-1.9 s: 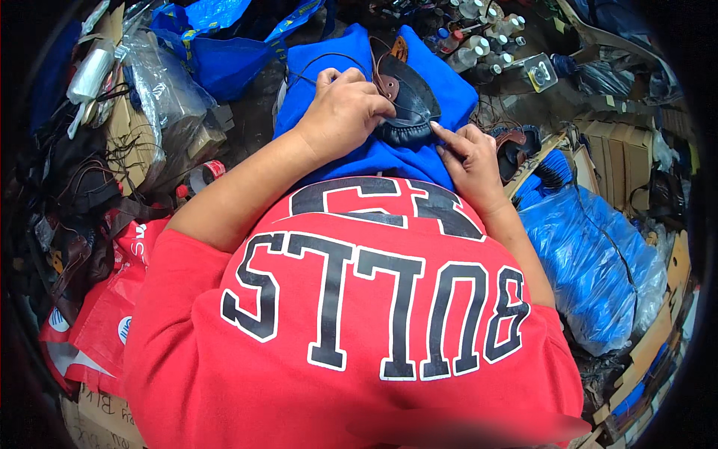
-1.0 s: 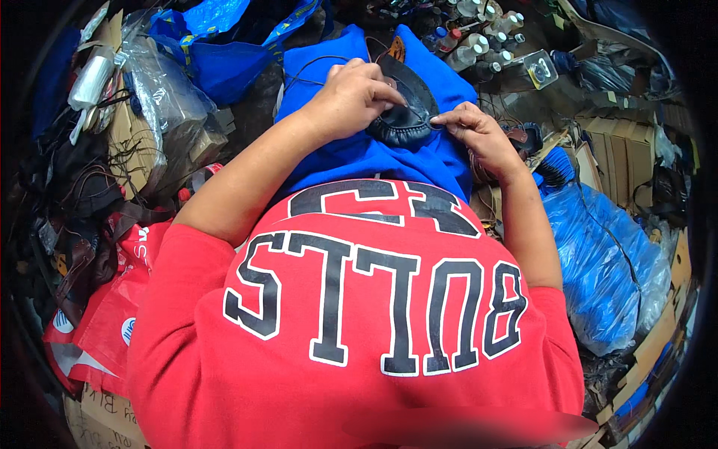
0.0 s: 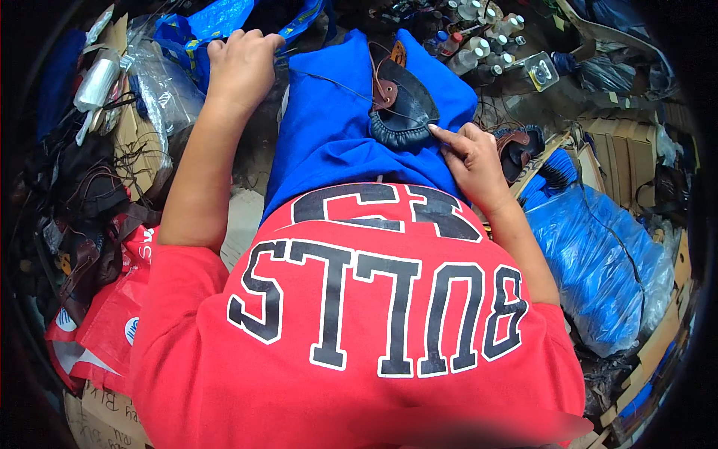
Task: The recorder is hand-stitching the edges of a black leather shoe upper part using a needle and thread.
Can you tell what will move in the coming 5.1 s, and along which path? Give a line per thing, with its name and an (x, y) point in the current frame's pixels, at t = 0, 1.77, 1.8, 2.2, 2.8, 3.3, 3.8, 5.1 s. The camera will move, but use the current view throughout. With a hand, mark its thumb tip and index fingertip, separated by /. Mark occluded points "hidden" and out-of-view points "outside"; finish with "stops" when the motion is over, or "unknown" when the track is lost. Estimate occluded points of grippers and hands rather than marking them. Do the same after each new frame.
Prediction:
black leather shoe upper: (404, 106) (408, 107) (408, 107) (409, 107) (411, 106) (412, 128) (414, 113) (399, 99)
metal sewing needle: hidden (419, 124) (418, 124) (425, 123) (420, 120) (432, 121) (444, 122) hidden
black stitching thread: (334, 83) (307, 83) (307, 83) (323, 82) (330, 77) (334, 80) (341, 77) (335, 91)
left hand: (275, 58)/(285, 48) (391, 120)/(407, 118) (391, 120)/(407, 118) (404, 116)/(416, 114) (404, 122)/(410, 114) (416, 119)/(419, 112) (410, 117)/(412, 109) (219, 90)/(221, 90)
right hand: (446, 151)/(433, 130) (450, 138)/(434, 127) (450, 138)/(434, 126) (448, 136)/(433, 123) (441, 137)/(432, 119) (435, 131)/(436, 127) (456, 139)/(459, 136) (525, 153)/(524, 151)

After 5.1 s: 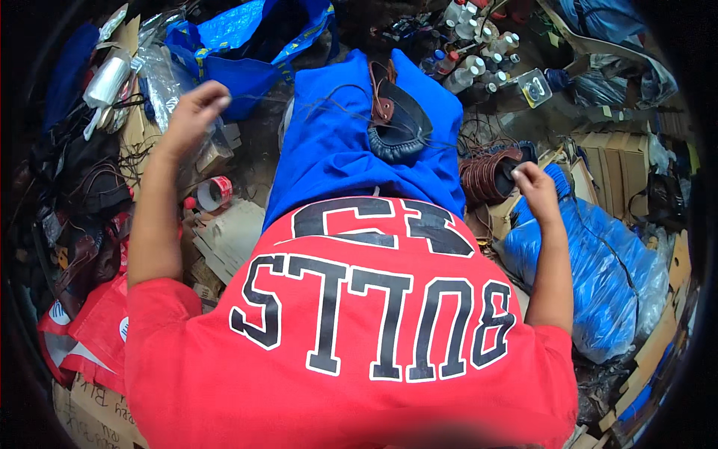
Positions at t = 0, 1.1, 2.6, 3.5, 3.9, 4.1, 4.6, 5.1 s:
black leather shoe upper: (398, 117) (398, 117) (405, 136) (395, 118) stops
black stitching thread: (337, 106) (316, 95) hidden (442, 145) (452, 138) (440, 147) (442, 137) (445, 139)
left hand: (227, 98)/(229, 99) (97, 76)/(93, 67) (408, 137)/(419, 135) (347, 144)/(338, 132) (328, 18)/(332, 58) (327, 23)/(315, 59) (337, 65)/(339, 85) (364, 87)/(346, 96)
right hand: (516, 167)/(515, 165) (596, 224)/(597, 218) (438, 154)/(427, 143) (571, 173)/(553, 154) (507, 210)/(505, 200) (502, 221)/(509, 232) (467, 258)/(466, 259) (456, 228)/(453, 231)

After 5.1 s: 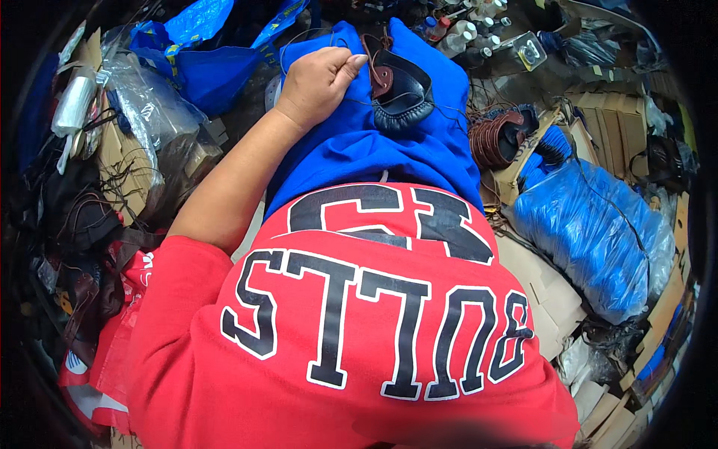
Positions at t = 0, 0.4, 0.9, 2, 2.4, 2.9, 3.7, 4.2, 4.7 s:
black leather shoe upper: (401, 92) (401, 92) (401, 92) (406, 74) (407, 88) (416, 109) (413, 109) (411, 110) (408, 112)
metal sewing needle: hidden hidden hidden hidden hidden (449, 131) (443, 117) (436, 116) (433, 117)
black stitching thread: (451, 110) (451, 109) (450, 108) (291, 71) (313, 61) (343, 50) (337, 45) (327, 45) (319, 45)
left hand: (366, 62)/(345, 73) (361, 64)/(347, 72) (366, 64)/(342, 76) (388, 130)/(389, 113) (365, 103)/(367, 92) (430, 104)/(429, 98) (412, 111)/(431, 103) (414, 114)/(431, 106) (416, 118)/(430, 111)
right hand: (466, 199)/(462, 202) (466, 206)/(462, 211) (466, 216)/(461, 223) (428, 113)/(445, 127) (435, 104)/(449, 101) (461, 144)/(479, 151) (469, 125)/(457, 115) (455, 127)/(448, 114) (445, 127)/(435, 115)

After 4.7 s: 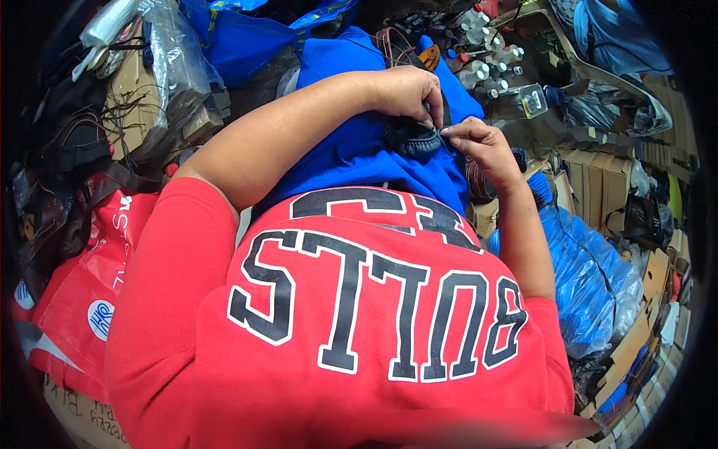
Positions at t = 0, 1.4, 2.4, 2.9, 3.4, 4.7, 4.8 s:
black leather shoe upper: (417, 123) (415, 107) (411, 106) (414, 109) (412, 109) (412, 103) (414, 102)
metal sewing needle: hidden (336, 157) (397, 131) (427, 120) (429, 134) (426, 129) (444, 133)
black stitching thread: (357, 43) (348, 93) (350, 93) (321, 85) (324, 78) (330, 79) (334, 79)
left hand: (424, 129)/(438, 126) (325, 141)/(320, 132) (300, 139)/(308, 135) (402, 124)/(411, 120) (401, 121)/(417, 123) (413, 131)/(417, 122) (423, 133)/(426, 126)
right hand: (449, 144)/(442, 131) (453, 164)/(450, 146) (449, 162)/(444, 143) (453, 162)/(445, 142) (455, 149)/(444, 138) (447, 148)/(441, 130) (447, 144)/(441, 130)

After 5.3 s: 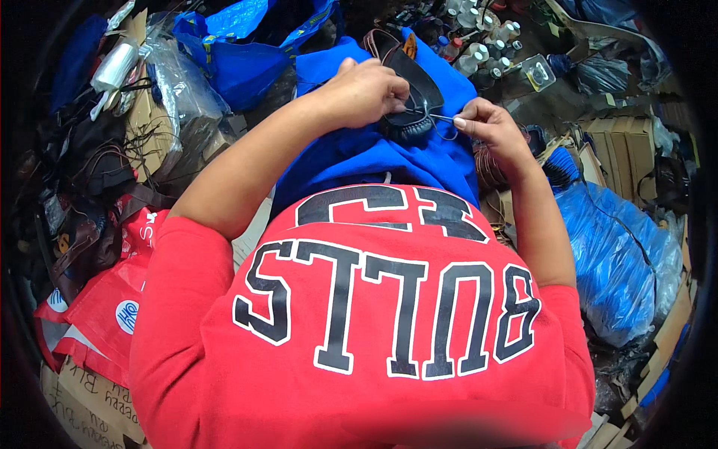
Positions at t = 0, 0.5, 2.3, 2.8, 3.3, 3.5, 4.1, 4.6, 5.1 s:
black leather shoe upper: (413, 97) (417, 98) (397, 87) (407, 99) (412, 104) (414, 105) (410, 112) (399, 94) (399, 94)
metal sewing needle: (442, 117) hidden hidden (438, 98) (434, 112) hidden hidden hidden hidden
black stitching thread: (319, 84) (335, 77) (305, 76) (320, 54) (318, 53) (319, 54) (323, 54) (313, 66) (442, 120)
left hand: (400, 109)/(401, 103) (413, 117)/(419, 109) (69, 91)/(65, 92) (416, 101)/(425, 91) (422, 108)/(424, 105) (418, 112)/(427, 109) (406, 122)/(424, 118) (352, 125)/(356, 109) (353, 11)/(345, 42)
right hand: (451, 124)/(455, 123) (495, 128)/(497, 129) (601, 199)/(601, 198) (456, 107)/(451, 95) (440, 120)/(439, 113) (442, 127)/(440, 119) (444, 128)/(431, 122) (616, 164)/(610, 150) (521, 213)/(525, 224)

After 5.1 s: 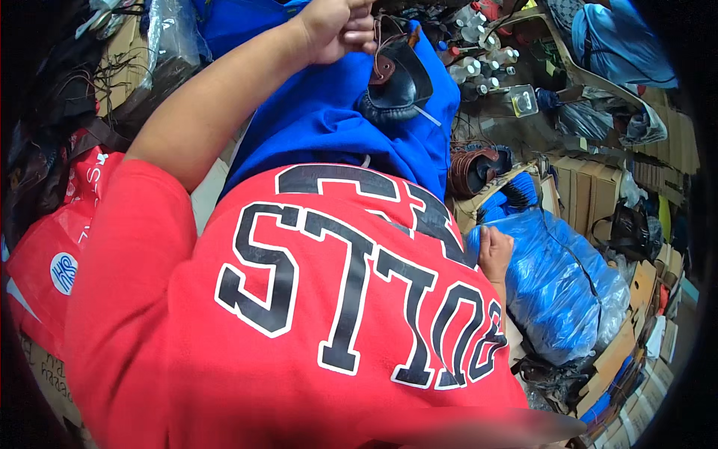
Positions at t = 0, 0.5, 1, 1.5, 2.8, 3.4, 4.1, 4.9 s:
black leather shoe upper: (397, 81) (397, 81) (403, 67) (405, 55) (407, 73) (400, 76) (398, 78) (396, 83)
metal sewing needle: hidden hidden hidden hidden (429, 126) (427, 108) (425, 109) (417, 108)
black stitching thread: (429, 117) (345, 34) hidden hidden (344, 46) (347, 25) stops
left hand: outside/(363, 15) (371, 6)/(354, 5) (371, 22)/(362, 13) (360, 13)/(385, 4) (394, 138)/(392, 115) (393, 91)/(415, 88) (395, 97)/(410, 91) (396, 97)/(410, 93)
right hand: (479, 224)/(480, 235) (498, 134)/(503, 113) (411, 111)/(416, 127) (410, 100)/(413, 114) (436, 138)/(456, 152) (450, 127)/(442, 113) (449, 123)/(441, 113) (437, 118)/(429, 108)

